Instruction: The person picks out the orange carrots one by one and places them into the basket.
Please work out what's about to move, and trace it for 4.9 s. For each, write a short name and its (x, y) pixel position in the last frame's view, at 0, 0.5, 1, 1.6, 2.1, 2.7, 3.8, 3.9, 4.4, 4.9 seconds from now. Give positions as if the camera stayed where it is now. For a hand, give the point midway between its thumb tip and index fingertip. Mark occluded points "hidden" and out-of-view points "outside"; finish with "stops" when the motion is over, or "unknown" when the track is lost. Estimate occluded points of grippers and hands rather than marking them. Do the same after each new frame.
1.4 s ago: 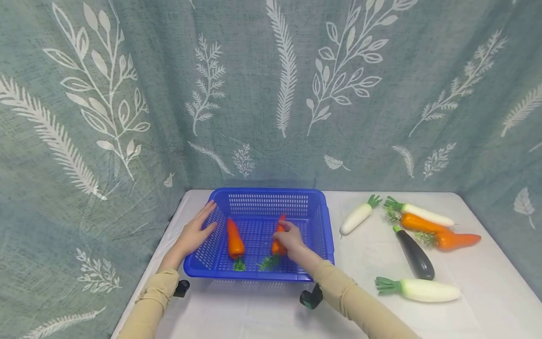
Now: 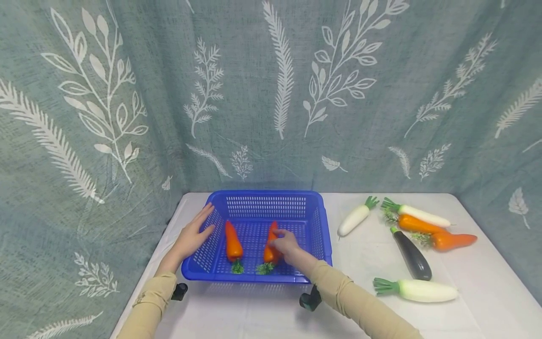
orange carrot with green leaves: (272, 246) (267, 247) (259, 248) (254, 248) stops
right hand: (261, 236) (257, 240) (254, 248) (250, 250) (250, 248) (248, 247) (247, 242) (247, 242) (247, 238) (249, 237)

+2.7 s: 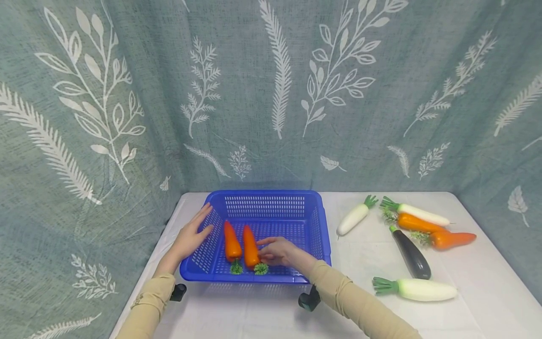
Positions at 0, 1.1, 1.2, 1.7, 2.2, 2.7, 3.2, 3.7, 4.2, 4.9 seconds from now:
right hand: (247, 247) (246, 242) (245, 242) (246, 238) (247, 237) (251, 237) (259, 237) (268, 236) (279, 233) (302, 222)

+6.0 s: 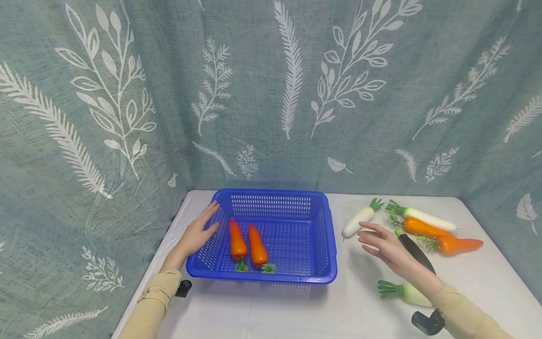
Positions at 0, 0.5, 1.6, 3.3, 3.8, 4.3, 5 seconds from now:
right hand: (345, 227) (366, 226) (418, 228) (431, 234) unknown

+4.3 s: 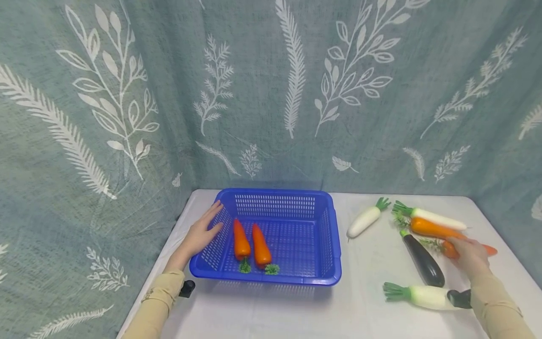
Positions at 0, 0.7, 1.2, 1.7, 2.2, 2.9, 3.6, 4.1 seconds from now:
orange carrot with bushy green leaves: (467, 250) (467, 249) (467, 250) (467, 251) (466, 251) (465, 245) (456, 238) (447, 236)
right hand: (437, 237) (439, 237) (437, 238) (438, 236) (439, 236) (440, 230) (432, 223) (422, 222)

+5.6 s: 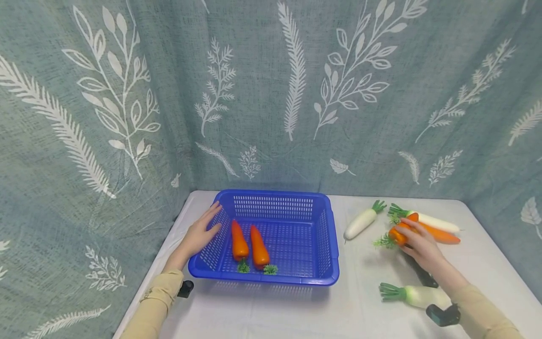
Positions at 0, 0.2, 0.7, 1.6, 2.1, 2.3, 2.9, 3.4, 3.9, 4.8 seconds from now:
orange carrot with bushy green leaves: (404, 229) (400, 228) (387, 224) (366, 223) (351, 222) (345, 222) (329, 219) (318, 219) (307, 222) (290, 233)
right hand: (382, 225) (379, 221) (369, 216) (348, 217) (335, 217) (328, 216) (314, 216) (302, 216) (292, 219) (274, 229)

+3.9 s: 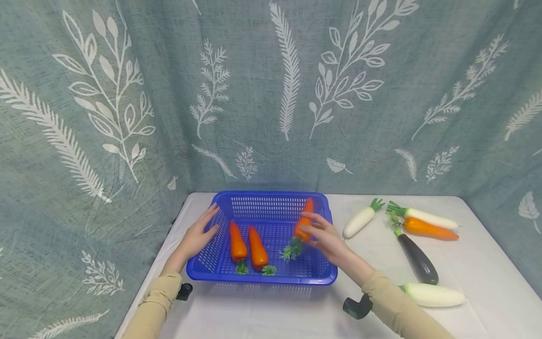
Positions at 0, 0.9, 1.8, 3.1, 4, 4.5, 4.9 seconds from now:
orange carrot with bushy green leaves: (305, 222) (288, 233) (280, 244) (270, 245) stops
right hand: (289, 219) (272, 230) (264, 242) (262, 248) (260, 249) (262, 246) (264, 242)

